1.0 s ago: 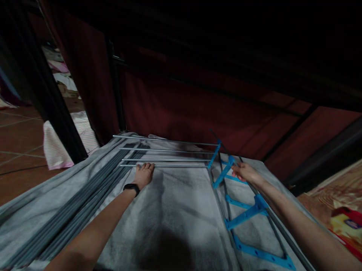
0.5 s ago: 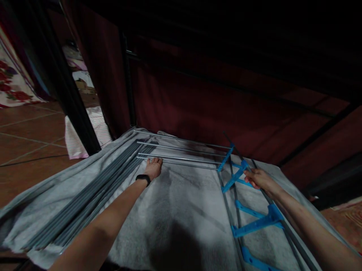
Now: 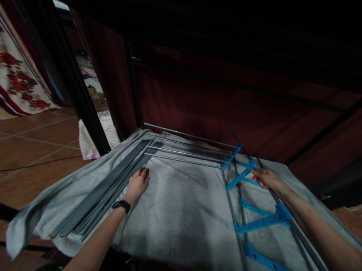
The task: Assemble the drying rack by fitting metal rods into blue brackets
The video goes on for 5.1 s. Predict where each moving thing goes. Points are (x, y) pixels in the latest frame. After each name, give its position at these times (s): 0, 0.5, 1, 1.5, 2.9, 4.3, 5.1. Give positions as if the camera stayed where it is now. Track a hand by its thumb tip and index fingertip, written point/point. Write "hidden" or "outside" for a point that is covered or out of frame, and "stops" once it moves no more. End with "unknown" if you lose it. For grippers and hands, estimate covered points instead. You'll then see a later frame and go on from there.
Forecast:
silver metal rod: hidden (125, 190) (125, 190) (125, 190) (125, 190) (110, 194) (83, 217)
left hand: (148, 178)/(147, 170) (132, 183)/(134, 179) (144, 180)/(145, 175) (154, 184)/(155, 179) (158, 185)/(159, 181) (135, 181)/(134, 178) (112, 194)/(116, 189)

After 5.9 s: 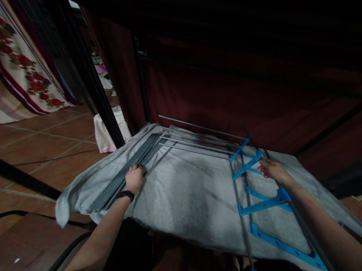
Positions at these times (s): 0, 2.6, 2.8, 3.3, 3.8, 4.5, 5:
silver metal rod: (133, 177) (179, 167) (180, 167) (182, 167) (179, 172) (186, 161) (189, 151)
left hand: (140, 172)/(142, 172) (193, 165)/(194, 163) (193, 166)/(195, 164) (194, 167)/(195, 164) (190, 169)/(192, 167) (203, 161)/(206, 157) (201, 155)/(207, 150)

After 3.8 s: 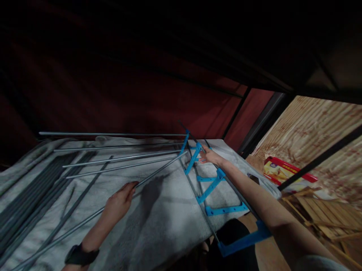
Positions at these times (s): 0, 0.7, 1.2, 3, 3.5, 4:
silver metal rod: (116, 199) (124, 181) (123, 168) (112, 157) (122, 160) (122, 160)
left hand: (133, 188)/(138, 183) (148, 172)/(151, 166) (142, 166)/(151, 158) (146, 158)/(153, 147) (84, 213)/(90, 213) (5, 254)/(19, 247)

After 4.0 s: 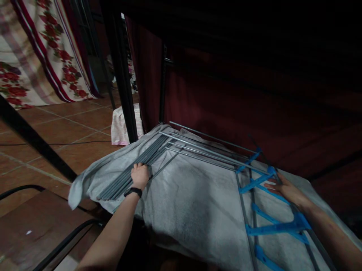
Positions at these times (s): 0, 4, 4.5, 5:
left hand: (145, 170)/(146, 170) (157, 174)/(158, 172) (151, 176)/(152, 179) (153, 177)/(154, 174)

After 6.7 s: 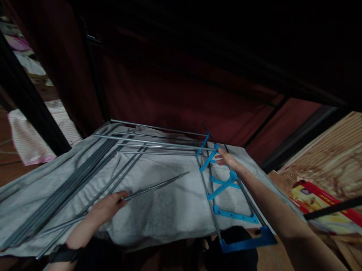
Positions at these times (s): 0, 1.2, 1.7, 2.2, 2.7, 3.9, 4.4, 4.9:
silver metal rod: (116, 202) (139, 199) (140, 183) (143, 175) (143, 170) stops
left hand: (123, 202)/(127, 199) (150, 196)/(153, 194) (154, 180)/(157, 178) (156, 174)/(160, 173) (157, 171)/(162, 169) (160, 172)/(165, 169) (162, 171)/(167, 169) (164, 171)/(168, 169)
right hand: (220, 150)/(216, 152) (230, 167)/(231, 169) (230, 169)/(228, 167) (229, 167)/(229, 160) (227, 166)/(226, 158) (227, 165)/(227, 161) (226, 162)/(227, 152) (221, 159)/(220, 148)

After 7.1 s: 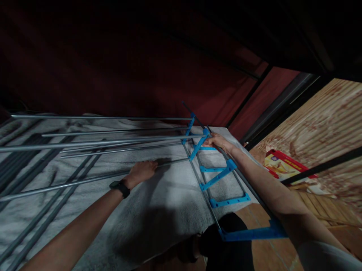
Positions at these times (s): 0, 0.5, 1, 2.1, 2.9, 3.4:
silver metal rod: (105, 143) (105, 143) (105, 143) (105, 143) (105, 143) (105, 128)
silver metal rod: (105, 177) (104, 180) (108, 172) (110, 173) (117, 174) (117, 174)
left hand: (156, 167)/(156, 168) (160, 169)/(159, 167) (160, 165)/(162, 163) (161, 164)/(161, 166) (176, 155)/(184, 148) (189, 138)/(190, 138)

